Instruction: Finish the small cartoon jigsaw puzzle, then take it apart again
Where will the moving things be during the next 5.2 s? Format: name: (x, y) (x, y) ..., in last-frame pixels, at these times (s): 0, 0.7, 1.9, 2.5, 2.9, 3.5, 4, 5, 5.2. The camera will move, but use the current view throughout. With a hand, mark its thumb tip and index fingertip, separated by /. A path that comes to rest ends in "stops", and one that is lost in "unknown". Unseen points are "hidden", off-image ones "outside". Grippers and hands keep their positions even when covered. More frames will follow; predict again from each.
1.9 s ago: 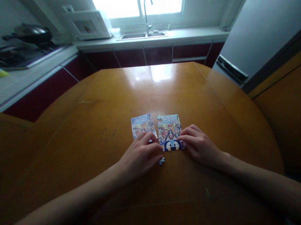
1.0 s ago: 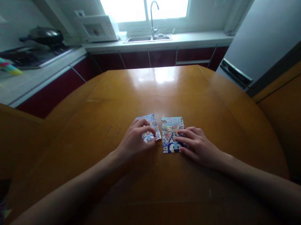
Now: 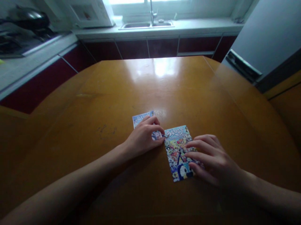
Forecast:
cartoon reference picture sheet: (145, 126) (145, 126) (145, 126) (145, 126) (145, 126) (145, 126) (146, 129) (151, 153) (153, 153)
left hand: (163, 137)/(164, 136) (159, 143)/(167, 137) (158, 143)/(166, 137) (156, 141)/(164, 137) (159, 142)/(165, 139) (148, 126)/(153, 124) (147, 126)/(148, 120) (151, 164)/(155, 142) (152, 162)/(156, 141)
right hand: (192, 163)/(186, 158) (173, 142)/(166, 136) (174, 139)/(167, 136) (176, 138)/(169, 135) (172, 143)/(167, 139) (194, 114)/(186, 108) (201, 153)/(190, 137) (189, 167)/(183, 139) (189, 166)/(185, 137)

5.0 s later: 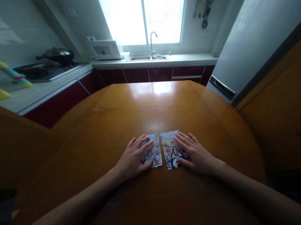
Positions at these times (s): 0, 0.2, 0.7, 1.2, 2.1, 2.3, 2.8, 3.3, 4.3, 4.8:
small cartoon jigsaw puzzle: (173, 149) (175, 147) (176, 147) (176, 147) (176, 146) (179, 144) (203, 128) (213, 114) (214, 118) (214, 118)
cartoon reference picture sheet: (151, 151) (153, 150) (152, 151) (152, 151) (153, 151) (155, 151) (184, 131) (197, 116) (196, 118) (196, 118)
left hand: (151, 160)/(154, 142) (152, 157)/(155, 140) (140, 168)/(145, 152) (148, 163)/(151, 149) (150, 161)/(157, 150) (153, 162)/(161, 148) (183, 141)/(189, 132) (198, 123)/(202, 117) (156, 149)/(154, 133) (157, 149)/(156, 133)
right hand: (179, 159)/(174, 138) (179, 159)/(176, 138) (197, 164)/(193, 148) (172, 161)/(170, 144) (169, 159)/(169, 142) (174, 158)/(174, 141) (200, 137)/(198, 125) (209, 120)/(208, 111) (158, 147)/(159, 130) (158, 148)/(159, 132)

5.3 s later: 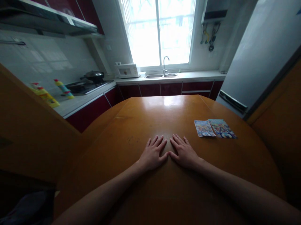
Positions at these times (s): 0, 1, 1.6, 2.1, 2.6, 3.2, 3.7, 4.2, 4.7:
small cartoon jigsaw puzzle: (222, 129) (219, 128) (182, 139) (162, 149) (160, 144) (153, 146) (153, 147) (153, 150) (153, 150)
cartoon reference picture sheet: (205, 128) (206, 128) (152, 137) (129, 142) stops
left hand: (169, 154)/(168, 140) (209, 134)/(210, 127) (153, 140)/(153, 139) (159, 144)/(155, 136) (157, 137)/(156, 137) (151, 137)/(151, 134) (150, 138)/(151, 137) (153, 141)/(152, 136) (147, 141)/(153, 139)
right hand: (169, 153)/(170, 139) (215, 125)/(216, 122) (178, 141)/(178, 138) (159, 151)/(163, 137) (160, 137)/(161, 135) (152, 136)/(152, 134) (154, 137)/(156, 138) (152, 139)/(154, 141) (156, 141)/(154, 141)

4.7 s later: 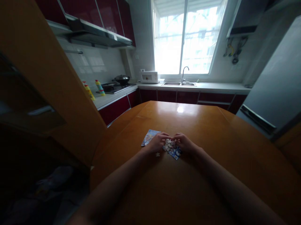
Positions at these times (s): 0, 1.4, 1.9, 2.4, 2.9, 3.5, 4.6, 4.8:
left hand: (166, 140)/(171, 139) (170, 140)/(170, 139) (173, 145)/(172, 138) (172, 147)/(172, 147) (169, 142)/(170, 140) (161, 158)/(166, 158) (163, 155)/(163, 151) (163, 150)/(163, 152)
right hand: (174, 141)/(171, 142) (171, 140)/(173, 139) (172, 138)/(173, 138) (174, 142)/(173, 142) (173, 145)/(170, 147) (169, 159)/(168, 154) (178, 142)/(175, 143) (182, 145)/(180, 146)

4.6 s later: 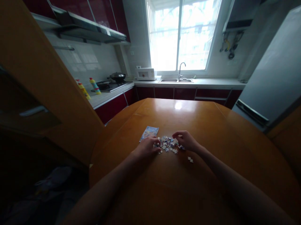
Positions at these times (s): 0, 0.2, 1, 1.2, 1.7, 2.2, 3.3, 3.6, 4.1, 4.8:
small cartoon jigsaw puzzle: (168, 144) (168, 144) (174, 145) (176, 147) (171, 146) (167, 146) (164, 146) (162, 145) stops
left hand: (161, 150)/(161, 147) (160, 146)/(161, 148) (174, 148)/(175, 149) (173, 145)/(175, 147) (170, 139)/(172, 141) (169, 138)/(168, 140) (165, 138)/(165, 137) (159, 137)/(161, 137) (159, 142)/(159, 142) (145, 137)/(146, 132)
right hand: (176, 137)/(172, 138) (179, 140)/(177, 141) (186, 144)/(184, 143) (182, 149)/(181, 150) (172, 141)/(171, 143) (168, 140)/(169, 144) (168, 139)/(168, 140) (169, 142)/(167, 142) (168, 144)/(166, 146) (153, 148)/(158, 138)

